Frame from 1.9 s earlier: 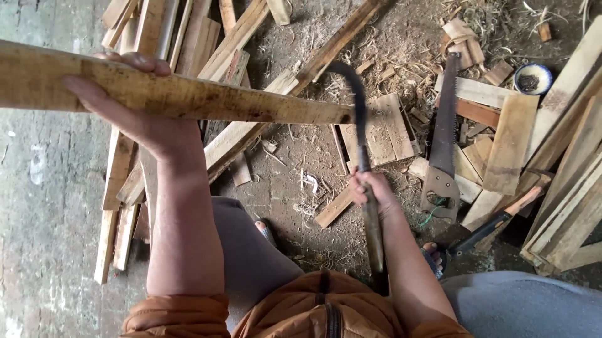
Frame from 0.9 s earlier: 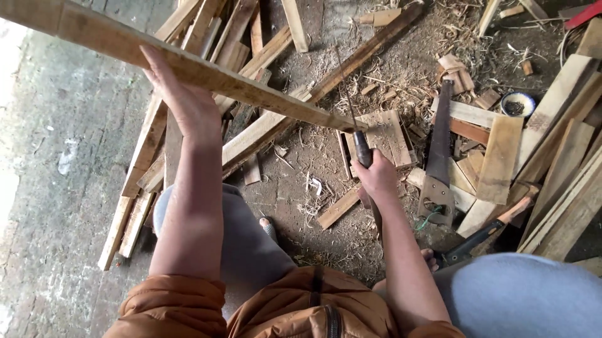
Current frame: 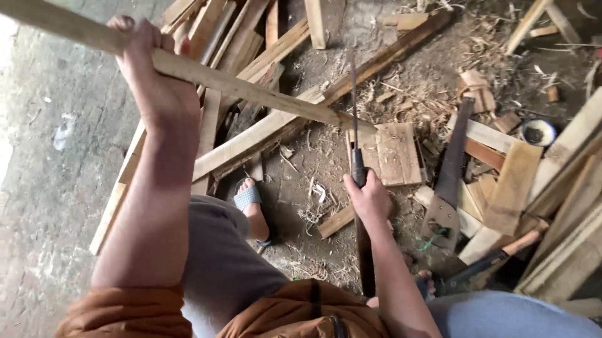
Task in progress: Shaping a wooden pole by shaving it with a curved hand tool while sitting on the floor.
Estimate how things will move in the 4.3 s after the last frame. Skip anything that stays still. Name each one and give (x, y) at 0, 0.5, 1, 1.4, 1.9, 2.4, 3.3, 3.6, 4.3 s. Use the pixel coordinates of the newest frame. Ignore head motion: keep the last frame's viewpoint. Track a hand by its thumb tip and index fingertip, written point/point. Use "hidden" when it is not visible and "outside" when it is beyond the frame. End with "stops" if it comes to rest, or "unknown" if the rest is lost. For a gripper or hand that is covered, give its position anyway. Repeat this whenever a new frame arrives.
long wooden pole: (207, 78) (225, 75) (221, 80) (224, 80) (221, 80) (219, 81) (236, 78) stops
curved billhook with long handle: (357, 164) (301, 176) (309, 180) (341, 181) (338, 182) (352, 182) (367, 178) (357, 174) (354, 172)
left hand: (147, 28)/(132, 26) (175, 26)/(170, 43) (166, 31)/(159, 44) (171, 31)/(160, 40) (161, 29)/(156, 39) (182, 46)/(160, 32) (194, 34)/(178, 36) (194, 29)/(179, 37) (190, 28)/(180, 41)
right hand: (348, 176)/(359, 181) (304, 192)/(313, 176) (312, 192)/(319, 183) (335, 193)/(340, 193) (334, 195)/(340, 192) (344, 195)/(350, 197) (364, 181)/(354, 186) (354, 179)/(345, 180) (347, 179)/(340, 181)

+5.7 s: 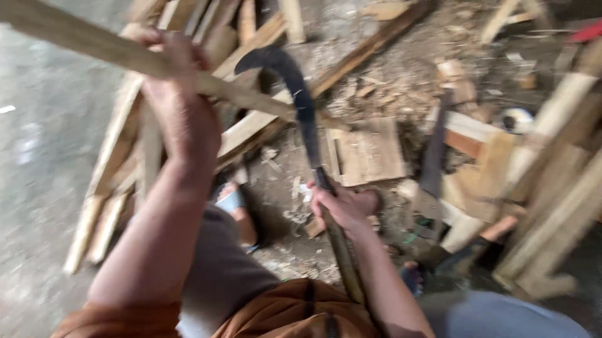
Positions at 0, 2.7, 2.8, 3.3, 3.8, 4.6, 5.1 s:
long wooden pole: (202, 83) hidden (250, 100) (203, 96) (188, 93) (150, 94) (165, 84)
curved billhook with long handle: (320, 177) (380, 182) (375, 176) (369, 193) (373, 183) (348, 182) (337, 199)
right hand: (314, 192)/(308, 185) (369, 202)/(379, 199) (365, 197)/(373, 195) (356, 206)/(361, 211) (364, 201)/(371, 200) (346, 193)/(336, 175) (329, 206)/(338, 202)

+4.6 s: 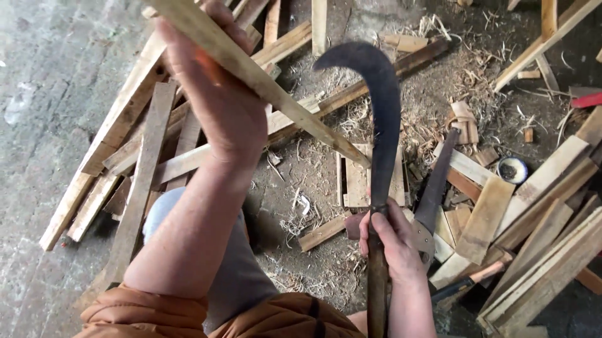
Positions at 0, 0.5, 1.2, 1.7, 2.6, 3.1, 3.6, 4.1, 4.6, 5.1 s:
long wooden pole: (254, 77) (269, 70) (277, 71) (277, 72) (282, 71) (280, 74) (273, 73) (268, 76) (263, 76) (273, 77)
curved billhook with long handle: (379, 207) (356, 217) (372, 216) (361, 214) (362, 212) (363, 212) (354, 215) (355, 211) (359, 208) (359, 209)
left hand: (163, 51)/(233, 25) (218, 45)/(229, 4) (218, 39)/outside (234, 55)/(246, 11) (247, 58)/(252, 17) (247, 64)/(266, 29) (241, 69)/(272, 28) (242, 72)/(269, 30) (245, 75)/(275, 46) (233, 63)/(258, 26)
right hand: (376, 217)/(367, 195) (347, 222)/(356, 220) (363, 223)/(354, 206) (361, 217)/(347, 223) (360, 214)/(349, 221) (360, 215)/(348, 220) (355, 220)/(340, 223) (356, 216)/(342, 219) (358, 209)/(343, 213) (358, 211)/(344, 214)

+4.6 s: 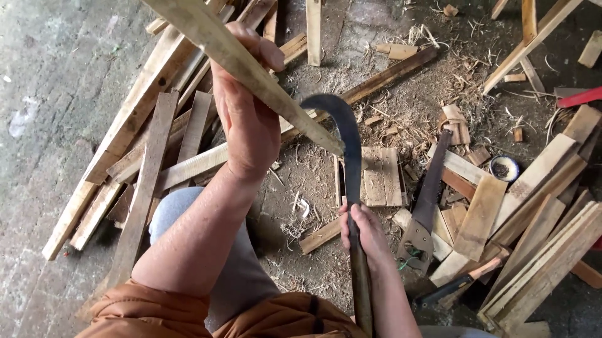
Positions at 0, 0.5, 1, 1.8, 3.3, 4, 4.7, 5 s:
long wooden pole: (254, 77) (264, 78) (269, 75) (252, 79) (233, 82) (261, 85) (238, 85) (247, 83)
curved billhook with long handle: (354, 207) (354, 207) (353, 209) (350, 208) (337, 208) (341, 204) (324, 208) (328, 208)
left hand: (237, 76)/(263, 50) (226, 66)/(248, 33) (229, 64)/(252, 31) (231, 59)/(254, 42) (175, 52)/(201, 20) (176, 52)/(213, 24) (175, 57)/(175, 12) (180, 44)/(180, 3)
right hand: (352, 207)/(338, 212) (352, 209)/(339, 213) (352, 212)/(338, 217) (344, 208)/(335, 209) (328, 210)/(326, 196) (331, 205)/(329, 195) (317, 213)/(316, 207) (319, 212)/(315, 199)

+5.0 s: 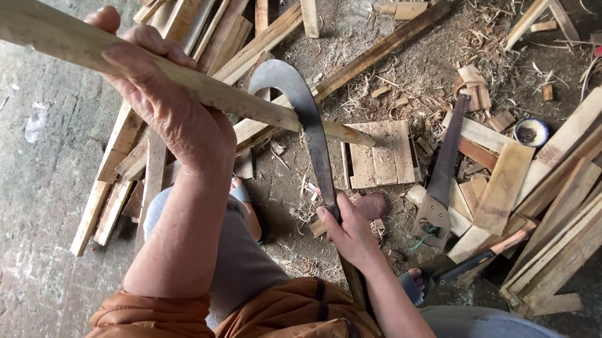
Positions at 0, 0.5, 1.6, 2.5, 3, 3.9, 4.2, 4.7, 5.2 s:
long wooden pole: (207, 89) (224, 93) (252, 99) (245, 104) (243, 100) (246, 101) (245, 103) (243, 100) (222, 93)
curved billhook with long handle: (330, 202) (335, 202) (376, 190) (374, 189) (375, 187) (374, 189) (368, 186) (381, 189) (380, 183)
left hand: (119, 62)/(115, 17) (84, 74)/outside (98, 86)/outside (96, 94)/(97, 36) (77, 124)/(149, 41) (87, 145)/(185, 62) (94, 144)/(188, 70) (94, 123)/(184, 60) (93, 105)/(177, 50)
right hand: (321, 207)/(317, 193) (324, 213)/(330, 183) (366, 200)/(375, 198) (366, 199)/(374, 198) (367, 198)/(374, 198) (363, 201)/(367, 202) (359, 196)/(365, 197) (370, 201)/(374, 201) (369, 191)/(372, 193)

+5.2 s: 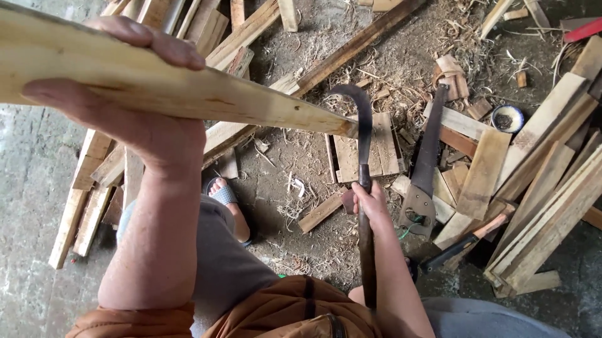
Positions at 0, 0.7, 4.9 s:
long wooden pole: (193, 91) (182, 98) hidden
curved billhook with long handle: (364, 176) (355, 177) (391, 196)
left hand: (41, 109)/(139, 44) (36, 121)/(127, 54) unknown
right hand: (354, 184)/(356, 185) (345, 190)/(341, 181) (374, 210)/(381, 215)

